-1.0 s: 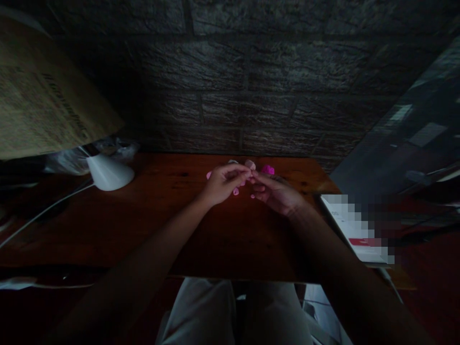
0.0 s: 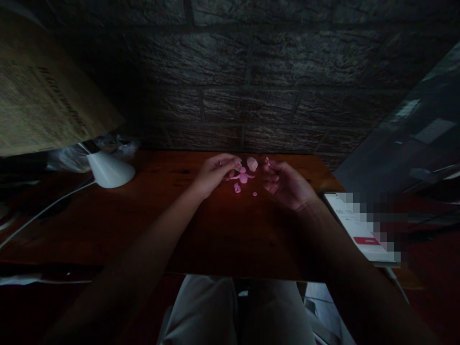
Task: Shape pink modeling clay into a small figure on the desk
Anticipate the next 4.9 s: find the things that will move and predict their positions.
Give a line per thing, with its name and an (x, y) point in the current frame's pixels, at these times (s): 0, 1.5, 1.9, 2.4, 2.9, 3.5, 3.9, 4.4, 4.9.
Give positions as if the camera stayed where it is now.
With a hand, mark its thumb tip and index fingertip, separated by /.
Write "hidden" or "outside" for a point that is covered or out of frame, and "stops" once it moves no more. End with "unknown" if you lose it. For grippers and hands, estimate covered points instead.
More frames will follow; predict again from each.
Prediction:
small pink clay piece: (267, 160) (252, 173) (256, 171) (252, 172) hidden hidden hidden hidden hidden
pink clay scrap: (237, 188) hidden hidden hidden (235, 185) (233, 184) (228, 187) (213, 167) (215, 164)
left hand: (242, 160)/(241, 163) (242, 189)/(245, 192) (243, 191)/(247, 195) (242, 194)/(243, 194) (237, 187)/(239, 190) (230, 186)/(237, 187) (226, 192)/(232, 193) (214, 169)/(214, 171) (217, 168)/(216, 175)
right hand: (266, 164)/(268, 164) (254, 173)/(253, 173) (255, 168)/(256, 176) (255, 172)/(255, 172) (246, 177)/(245, 183) (242, 179)/(239, 182) (243, 181)/(240, 182) (244, 180)/(243, 180) (247, 178)/(243, 174)

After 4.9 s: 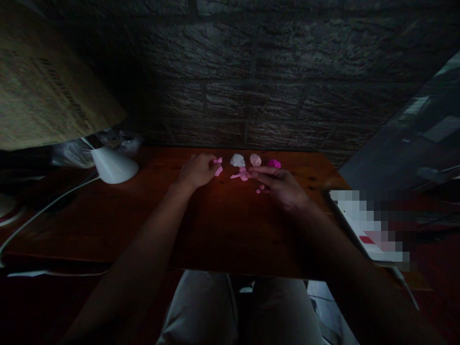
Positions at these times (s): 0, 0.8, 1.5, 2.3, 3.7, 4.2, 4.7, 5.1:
left hand: (220, 165)/(219, 172) (225, 166)/(217, 159) (257, 174)/(260, 171) (245, 146)/(248, 167) (251, 156)/(256, 164) (256, 165)/(258, 165) (252, 157)/(256, 163) (254, 160)/(254, 166)
right hand: (251, 175)/(247, 171) (254, 172)/(251, 170) (254, 167)/(255, 173) (261, 158)/(258, 169) (261, 152)/(260, 164) (257, 154)/(257, 166) (258, 152)/(261, 165) (252, 164)/(248, 160)

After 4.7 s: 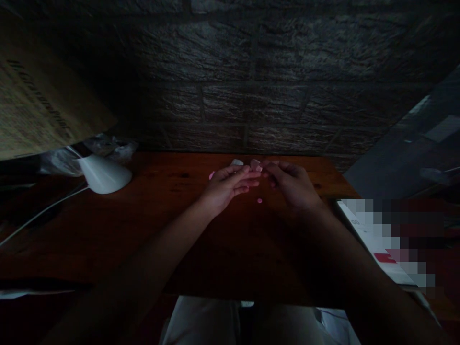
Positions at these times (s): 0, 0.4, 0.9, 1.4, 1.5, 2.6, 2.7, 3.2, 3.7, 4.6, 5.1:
small pink clay piece: (257, 170) (254, 169) (251, 172) (257, 169) (257, 171) (245, 176) (245, 179) (247, 175) (249, 178) (248, 176) (247, 174)
pink clay lump: (211, 176) (211, 176) (211, 176) hidden hidden (234, 179) (234, 182) (236, 177) (237, 178) (208, 177) (201, 178)
left hand: (253, 166)/(257, 172) (255, 169)/(255, 174) (252, 168)/(252, 173) (247, 164)/(249, 166) (237, 159)/(238, 161) (234, 177)/(238, 177) (235, 177)/(238, 177) (239, 172)/(243, 170) (243, 176)/(246, 175) (205, 167)/(209, 168) (248, 174)/(251, 172)
right hand: (259, 161)/(262, 174) (252, 175)/(249, 170) (252, 173)/(250, 170) (258, 166)/(255, 167) (256, 166)/(254, 168) (242, 180)/(238, 179) (241, 178)/(239, 182) (244, 177)/(242, 179) (245, 179)/(245, 180) (252, 176)/(249, 176) (245, 178)/(244, 177)

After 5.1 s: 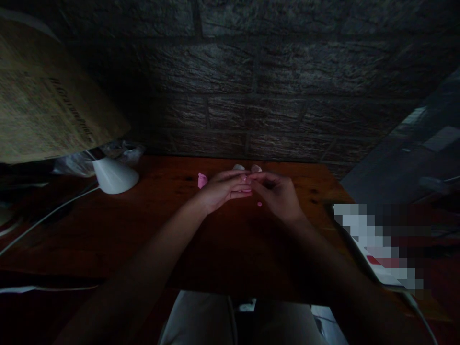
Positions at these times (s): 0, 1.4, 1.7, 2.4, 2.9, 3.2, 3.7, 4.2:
small pink clay piece: (248, 178) (262, 175) (262, 175) (260, 174) (262, 175) (264, 174) (256, 177) (257, 181)
left hand: (250, 178)/(252, 176) (249, 189)/(245, 180) (252, 193)/(245, 188) (250, 196)/(254, 182) (253, 198)/(253, 184) (250, 196)/(249, 182) (252, 193)/(250, 178) (256, 185)/(261, 181)
right hand: (247, 182)/(246, 181) (260, 177)/(261, 173) (260, 175)/(259, 174) (262, 174)/(260, 171) (264, 171)/(262, 170) (263, 170)/(261, 175) (257, 178)/(256, 174) (256, 182)/(247, 175)

